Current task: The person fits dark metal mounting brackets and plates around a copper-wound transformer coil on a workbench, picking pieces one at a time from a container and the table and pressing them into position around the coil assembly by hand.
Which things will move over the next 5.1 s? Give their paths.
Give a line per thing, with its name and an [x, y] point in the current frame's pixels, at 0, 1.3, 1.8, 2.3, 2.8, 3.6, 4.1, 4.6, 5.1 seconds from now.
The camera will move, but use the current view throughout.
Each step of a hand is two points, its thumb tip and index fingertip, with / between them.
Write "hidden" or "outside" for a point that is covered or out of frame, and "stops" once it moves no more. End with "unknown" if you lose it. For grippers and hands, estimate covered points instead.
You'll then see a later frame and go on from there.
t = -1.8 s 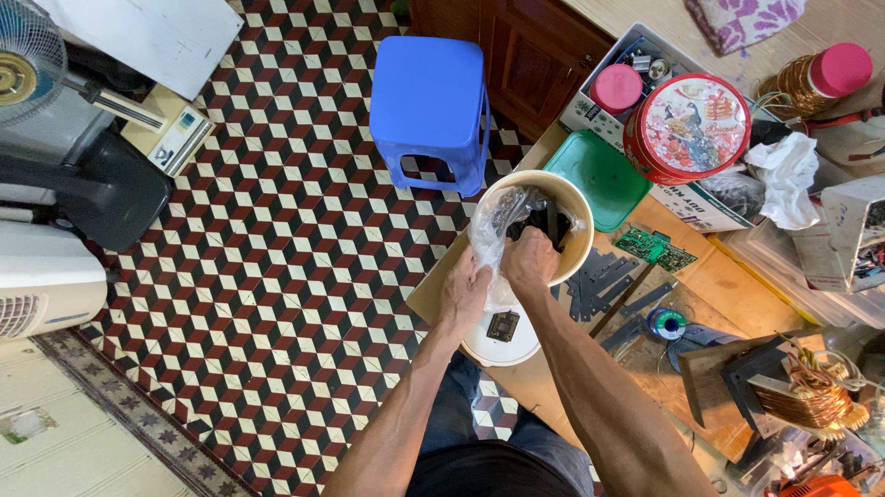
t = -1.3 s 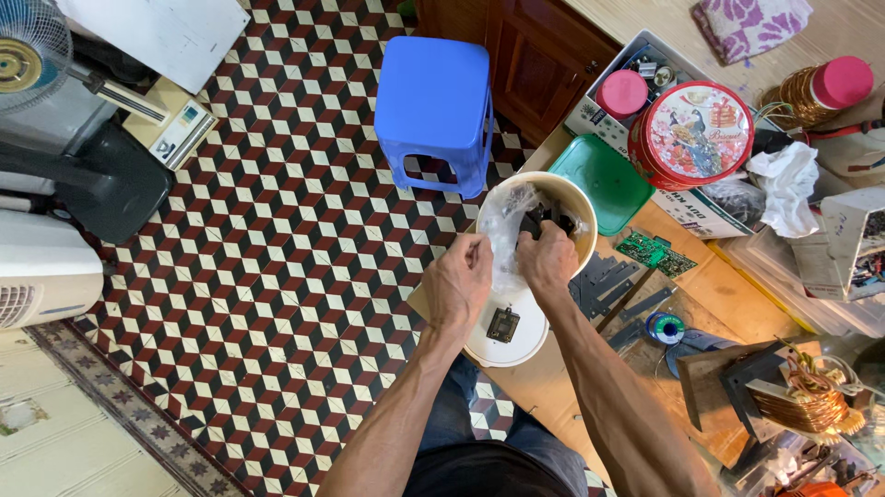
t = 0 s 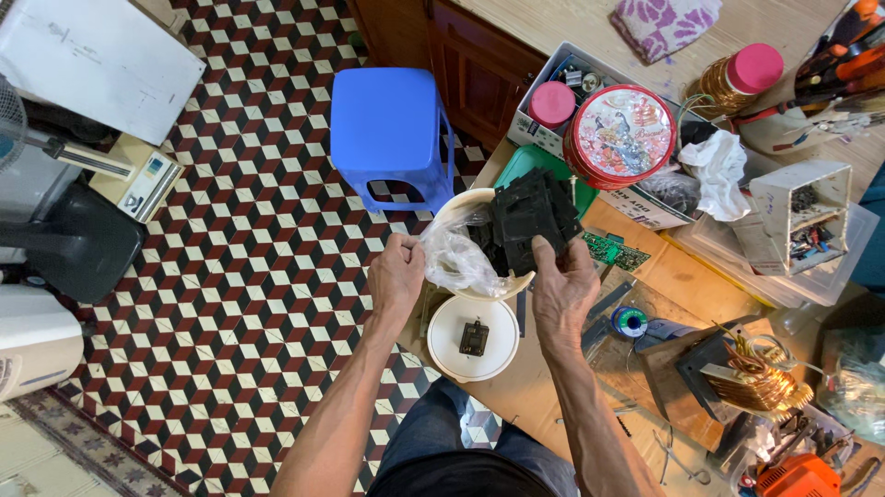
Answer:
large stack of dark metal plates: [535, 218] [726, 427] [719, 433] stops
small stack of dark E-shaped plates: hidden hidden [695, 424] [682, 477] [630, 453] [564, 346] [564, 337] [574, 327] [573, 327]
dark E-shaped metal plate: hidden hidden hidden hidden hidden [778, 421] [771, 412] [780, 417] [760, 400]
left hand: [420, 247]/[413, 245] [618, 413]/[603, 415] [632, 430]/[614, 422] [687, 477]/[677, 479] [659, 462]/[664, 465] [585, 350]/[585, 343] [580, 335]/[569, 332] [592, 308]/[576, 313] [594, 304]/[580, 298]
right hand: [540, 242]/[546, 240] [703, 427]/[702, 446] [728, 458]/[718, 458] outside outside/[669, 493] [788, 446]/[771, 439] [779, 433]/[768, 429] [788, 439]/[778, 434] [768, 412]/[756, 408]

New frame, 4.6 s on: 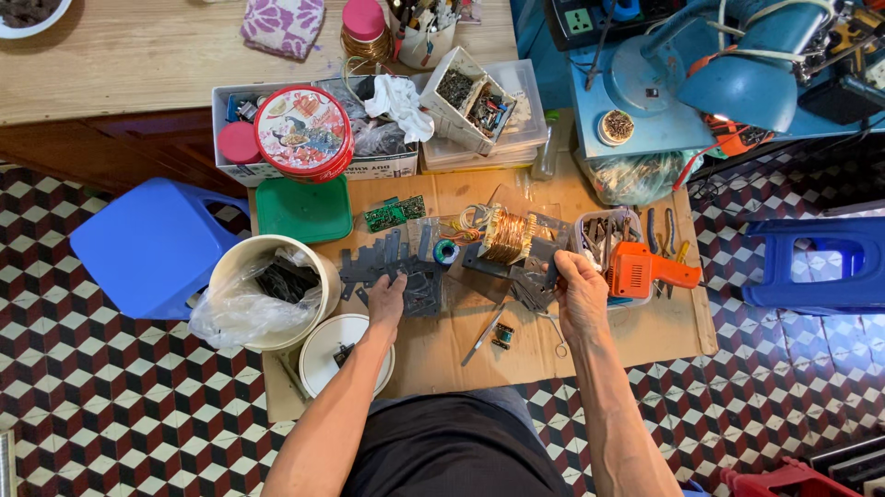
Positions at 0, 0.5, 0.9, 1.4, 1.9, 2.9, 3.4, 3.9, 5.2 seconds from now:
dark E-shaped metal plate: hidden hidden [407, 255] [433, 231] [445, 221] [455, 235] hidden hidden hidden
left hand: [405, 267]/[403, 278] [405, 262]/[399, 264] [392, 262]/[399, 269] [421, 241]/[420, 221] [424, 223]/[428, 219] [466, 236]/[464, 235] [469, 257]/[472, 246] [410, 259]/[407, 247] [408, 275]/[403, 267]
right hand: [560, 255]/[555, 256] [539, 247]/[535, 250] [538, 250]/[538, 247] [522, 259]/[525, 256] [520, 261]/[520, 239] [522, 265]/[516, 245] [510, 280]/[510, 237] [557, 290]/[556, 283] [601, 299]/[597, 303]

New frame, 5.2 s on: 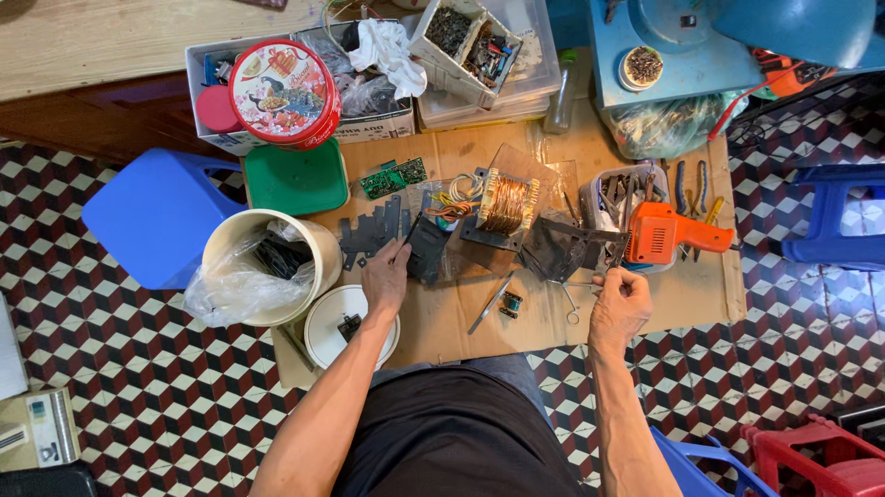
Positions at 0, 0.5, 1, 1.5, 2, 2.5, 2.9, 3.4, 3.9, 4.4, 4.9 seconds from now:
dark E-shaped metal plate: [597, 248] [566, 299] [510, 325] [577, 252] [557, 215] hidden hidden hidden hidden hidden hidden
narrow dark metal strip: hidden [459, 308] [487, 316] [453, 308] hidden hidden hidden [425, 292] stops
dark E-shaped metal plate: hidden hidden hidden hidden hidden hidden hidden hidden [406, 233] [397, 234] [414, 207]
left hand: [407, 246]/[401, 237] [451, 318]/[460, 302] [476, 306]/[483, 307] [439, 305]/[448, 304] [436, 239]/[434, 220] [467, 220]/[474, 221] [445, 226]/[436, 209] [411, 257]/[402, 273] [379, 234]/[385, 230] [378, 244]/[360, 209] [385, 190]/[401, 193]
right hand: [614, 270]/[610, 274] [593, 332]/[582, 329] [519, 361]/[512, 363] [597, 263]/[590, 256] [566, 224]/[560, 224] [533, 222]/[531, 214] [546, 230]/[547, 216] [556, 258]/[586, 242] [545, 275]/[565, 244] [558, 275]/[560, 263] [591, 258]/[594, 260]

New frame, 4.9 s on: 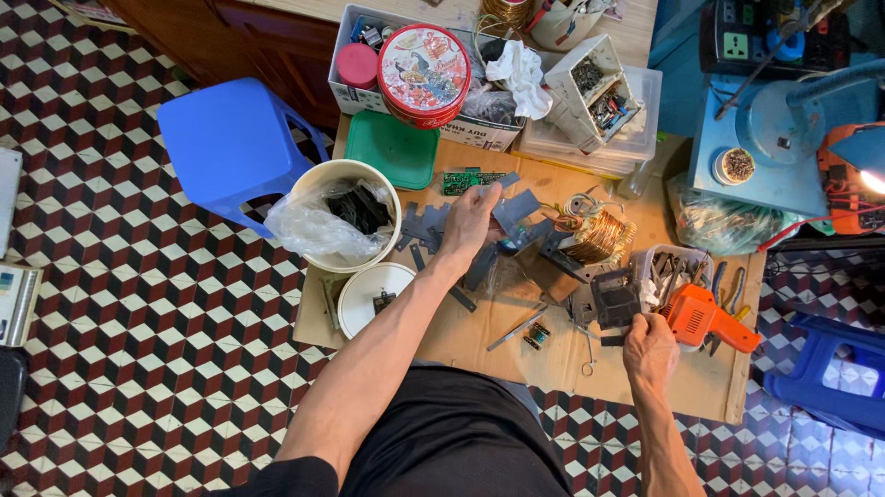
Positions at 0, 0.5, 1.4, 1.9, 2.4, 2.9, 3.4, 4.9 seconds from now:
dark E-shaped metal plate: [512, 210] [536, 195] [543, 217] [550, 233] hidden hidden hidden hidden
dark E-shaped metal plate: [617, 302] [615, 306] [630, 321] [644, 296] [629, 261] [614, 266] [607, 264] hidden
left hand: [496, 185]/[501, 194] [526, 196]/[526, 187] [536, 201]/[549, 170] [541, 216]/[565, 182] [552, 246]/[557, 227] [553, 246]/[552, 232] [550, 244]/[551, 233] [494, 278]/[477, 260]
right hand: [641, 314]/[639, 318] [645, 307]/[638, 313] [649, 330]/[643, 328] [663, 306]/[659, 295] [637, 275]/[634, 263] [621, 273]/[617, 264] [616, 274]/[609, 268] [595, 302]/[607, 309]

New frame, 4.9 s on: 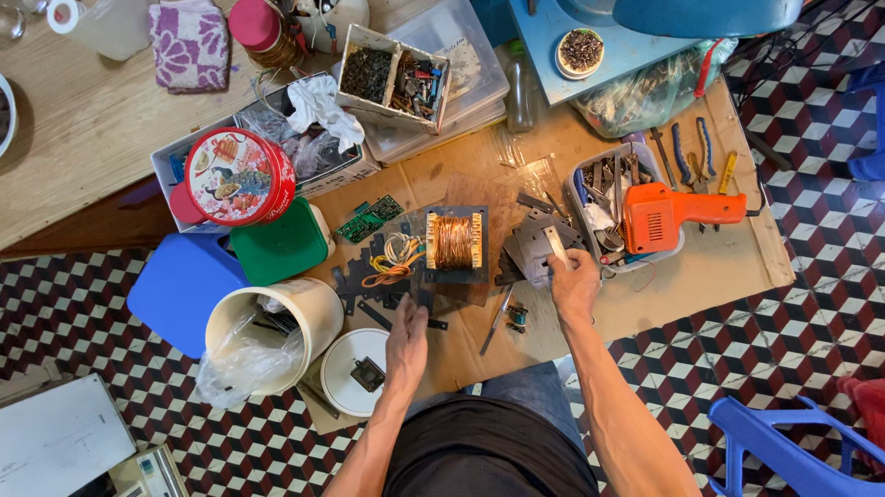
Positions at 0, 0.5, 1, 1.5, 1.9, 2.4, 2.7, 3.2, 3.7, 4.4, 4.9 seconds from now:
small stack of dark metal plates: [545, 247] [519, 325] [386, 363] [403, 377] [370, 350] [351, 344] [335, 348] [335, 348] [335, 348] [335, 348] hidden
dark E-shaped metal plate: hidden hidden hidden hidden [457, 334] [496, 351] [496, 347] [505, 351] [506, 354] [454, 379] [537, 333]
dark E-shaped metal plate: hidden hidden hidden hidden hidden hidden hidden [399, 306] [396, 324] [431, 364] [390, 276]
left hand: [420, 312]/[406, 296] [503, 315]/[510, 313] [394, 341]/[399, 338] [416, 346]/[427, 338] [392, 319]/[398, 323] [365, 303]/[362, 292] [350, 303]/[363, 296] [377, 300]/[378, 292] [367, 298]/[369, 294] [417, 376]/[412, 352] [366, 284]/[381, 276]
right hand: [549, 258]/[568, 255] [541, 329]/[546, 324] [447, 324]/[449, 306] [438, 348]/[435, 329] [465, 339]/[460, 334] [509, 362]/[501, 355] [510, 356]/[502, 350] [521, 361]/[511, 354] [522, 363]/[513, 357] [457, 368]/[455, 362] [558, 339]/[551, 328]

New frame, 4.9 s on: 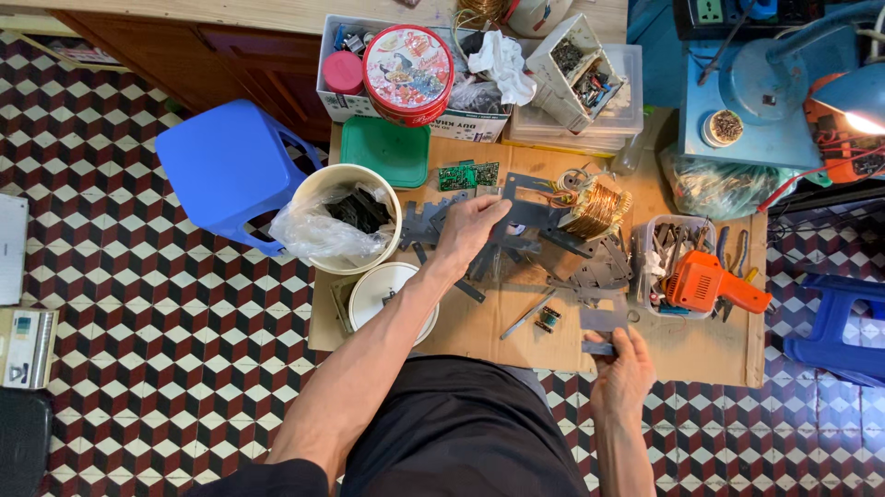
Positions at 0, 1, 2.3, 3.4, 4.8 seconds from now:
copper-wound transformer coil: [597, 210] [597, 210] [597, 210] [597, 206] [608, 193]
dark E-shaped metal plate: [603, 320] [633, 242] [621, 228] hidden hidden
dark E-shaped metal plate: [528, 210] [544, 197] hidden hidden hidden
left hand: [508, 206]/[513, 209] [536, 188]/[535, 188] [553, 213]/[552, 204] [573, 243]/[563, 218] [590, 221]/[595, 166]
right hand: [623, 330]/[617, 321] [651, 253]/[646, 240] [619, 242]/[622, 234] [606, 234]/[616, 211] [622, 234]/[635, 196]

